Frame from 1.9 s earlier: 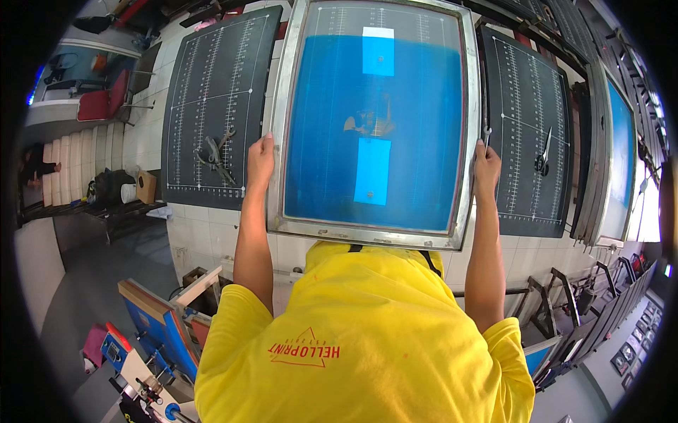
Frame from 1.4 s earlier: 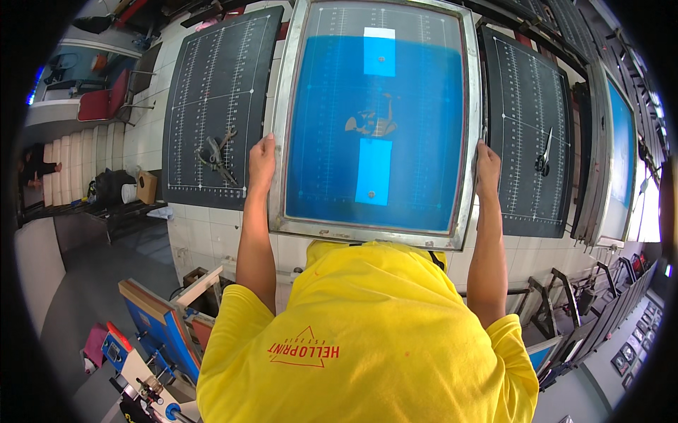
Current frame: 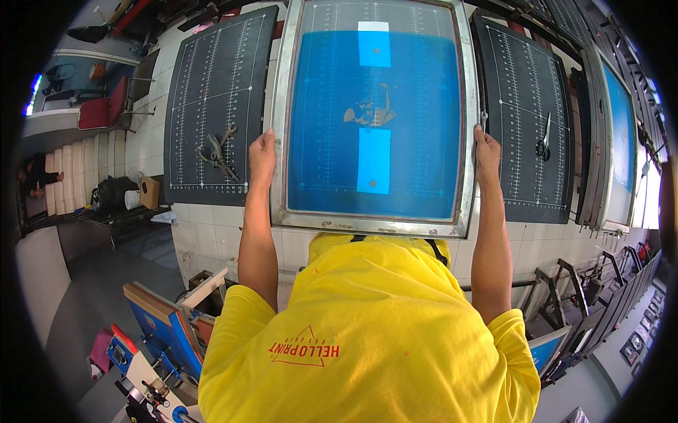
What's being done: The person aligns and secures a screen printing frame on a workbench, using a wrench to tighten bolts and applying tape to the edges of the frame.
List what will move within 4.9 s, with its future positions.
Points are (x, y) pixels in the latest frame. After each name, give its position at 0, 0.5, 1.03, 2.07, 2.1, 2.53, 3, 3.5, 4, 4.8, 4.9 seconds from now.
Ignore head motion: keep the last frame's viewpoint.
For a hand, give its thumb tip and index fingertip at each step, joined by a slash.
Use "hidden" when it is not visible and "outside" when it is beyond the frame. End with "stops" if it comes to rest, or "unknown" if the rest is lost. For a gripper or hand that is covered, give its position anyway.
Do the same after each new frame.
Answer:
aluminium screen printing frame with blue mesh: (375, 109) (373, 107) (377, 103) (376, 98) (375, 98) (377, 89) (377, 87) (380, 102) stops
small silver wrench: (484, 122) (483, 125) (485, 128) (493, 119) (493, 114) (493, 59) stops
left hand: (269, 129)/(275, 134) (268, 131)/(274, 136) (272, 130)/(269, 129) (386, 94)/(381, 65) (386, 95)/(381, 66) (386, 102)/(382, 66) (386, 105)/(384, 67) unknown
right hand: (476, 125)/(470, 139) (476, 126)/(473, 144) (476, 129)/(474, 147) (485, 120)/(483, 121) (485, 114)/(485, 114) (484, 61)/(479, 60) stops

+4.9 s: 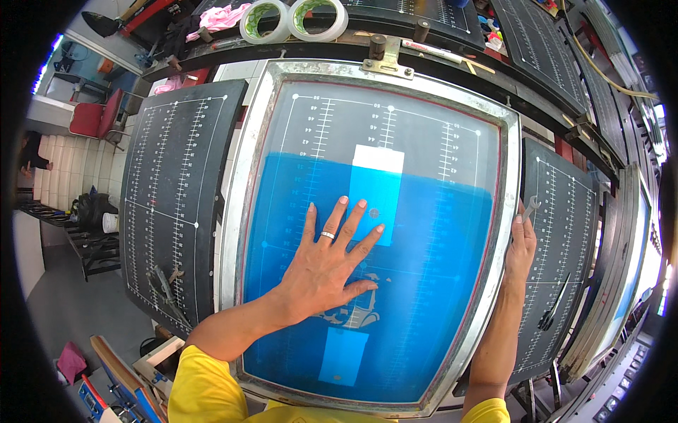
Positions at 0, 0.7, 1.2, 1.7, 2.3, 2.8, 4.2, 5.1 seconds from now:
small silver wrench: (530, 209) (528, 208) (530, 208) (526, 197) (482, 324) (481, 324) (512, 229) (525, 194)
right hand: (516, 217)/(511, 202) (517, 216)/(513, 201) (517, 215)/(512, 201) (516, 208)/(512, 197) (475, 334)/(468, 332) (473, 335)/(466, 331) (504, 238)/(492, 239) (518, 203)/(505, 200)

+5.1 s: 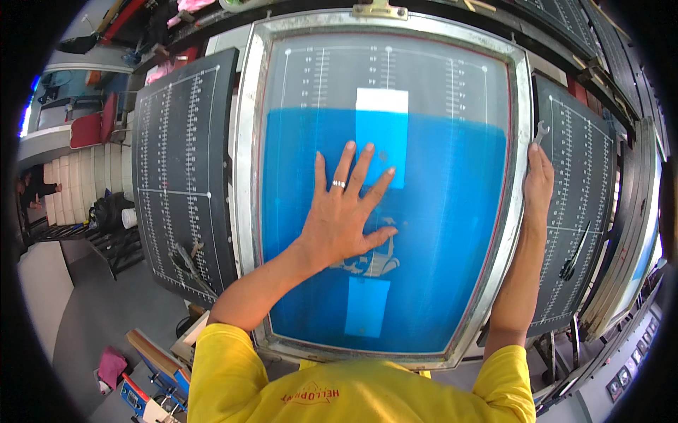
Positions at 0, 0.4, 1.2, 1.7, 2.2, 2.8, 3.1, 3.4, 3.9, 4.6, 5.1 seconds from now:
aluminium screen printing frame with blue mesh: (379, 196) (379, 196) (382, 193) (382, 194) (379, 202) (375, 215) (376, 209) (380, 195) stops
small silver wrench: (540, 135) (539, 136) (537, 137) (536, 138) (533, 128) (531, 123) (534, 119) (553, 86) (525, 41) stops
right hand: (534, 145)/(520, 142) (531, 144)/(519, 140) (533, 148)/(519, 144) (531, 151)/(517, 146) (531, 140)/(523, 141) (530, 135)/(525, 133) (533, 128)/(530, 129) (539, 85)/(537, 94) (509, 45)/(512, 53) stops

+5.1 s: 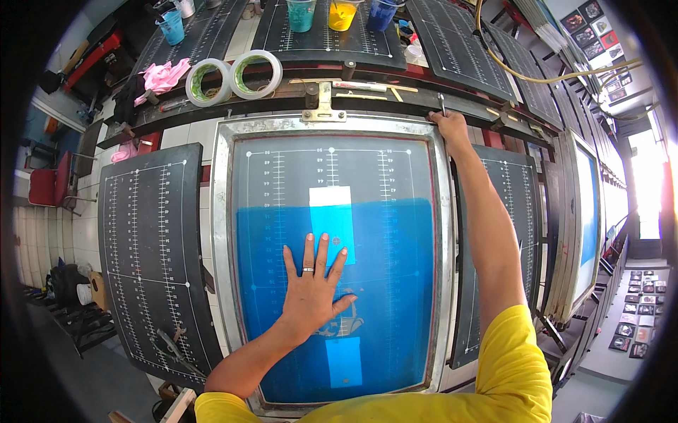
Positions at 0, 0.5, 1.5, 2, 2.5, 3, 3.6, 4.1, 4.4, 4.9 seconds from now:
small silver wrench: (443, 105) (443, 104) (444, 110) (449, 105) (446, 106) (321, 101) (236, 111) (241, 114) (236, 104) (330, 140)
right hand: (427, 113)/(429, 120) (426, 113)/(428, 120) (441, 115)/(436, 123) (441, 114)/(436, 122) (447, 111)/(450, 109) (335, 109)/(333, 101) (252, 102)/(253, 103) (255, 103)/(258, 104) (249, 95)/(250, 95) (334, 152)/(339, 147)

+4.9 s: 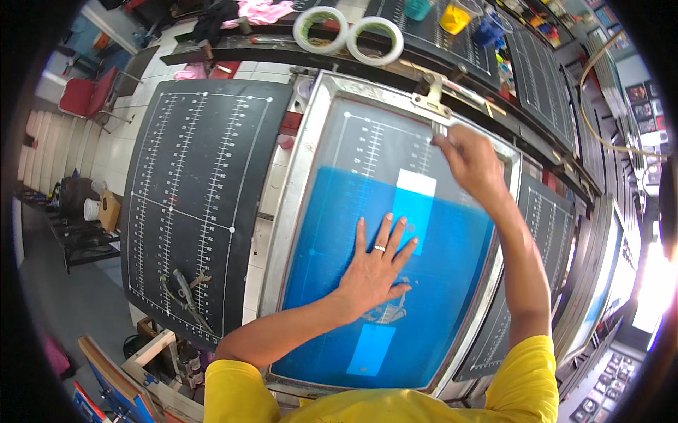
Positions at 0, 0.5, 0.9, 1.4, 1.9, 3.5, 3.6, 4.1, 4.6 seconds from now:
small silver wrench: (438, 132) (407, 284) (399, 281) (395, 282) (390, 286) stops
left hand: (409, 287)/(414, 240) (397, 286)/(409, 236) (396, 283)/(410, 235) (351, 105)/(345, 100) (325, 67)/(322, 70) (323, 67)/(320, 69) (326, 68)/(327, 71) (318, 70)/(317, 75) (328, 69)/(324, 76)
right hand: (439, 144)/(443, 141) (407, 307)/(423, 254) (401, 312)/(417, 253) (399, 311)/(416, 252) (397, 313)/(411, 256) stops

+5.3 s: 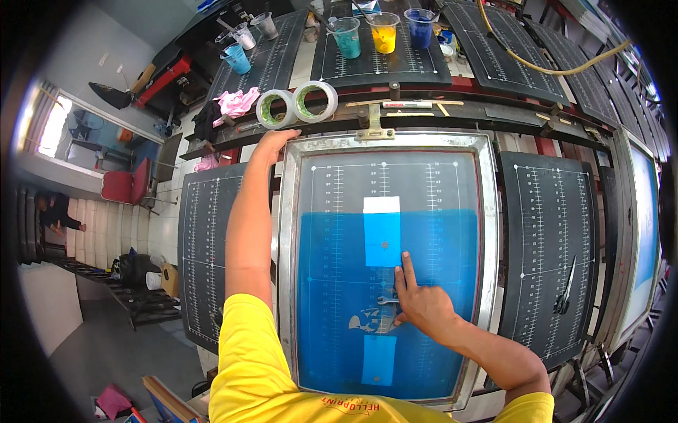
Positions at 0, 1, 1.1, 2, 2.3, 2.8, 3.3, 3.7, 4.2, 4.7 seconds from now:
left hand: (301, 132)/(299, 135) (294, 133)/(292, 134) (297, 133)/(295, 135) (281, 141)/(281, 133) (288, 135)/(290, 135) (283, 118)/(291, 136) (278, 120)/(294, 138) (275, 124)/(296, 138) (288, 130)/(302, 139) (290, 130)/(305, 139)

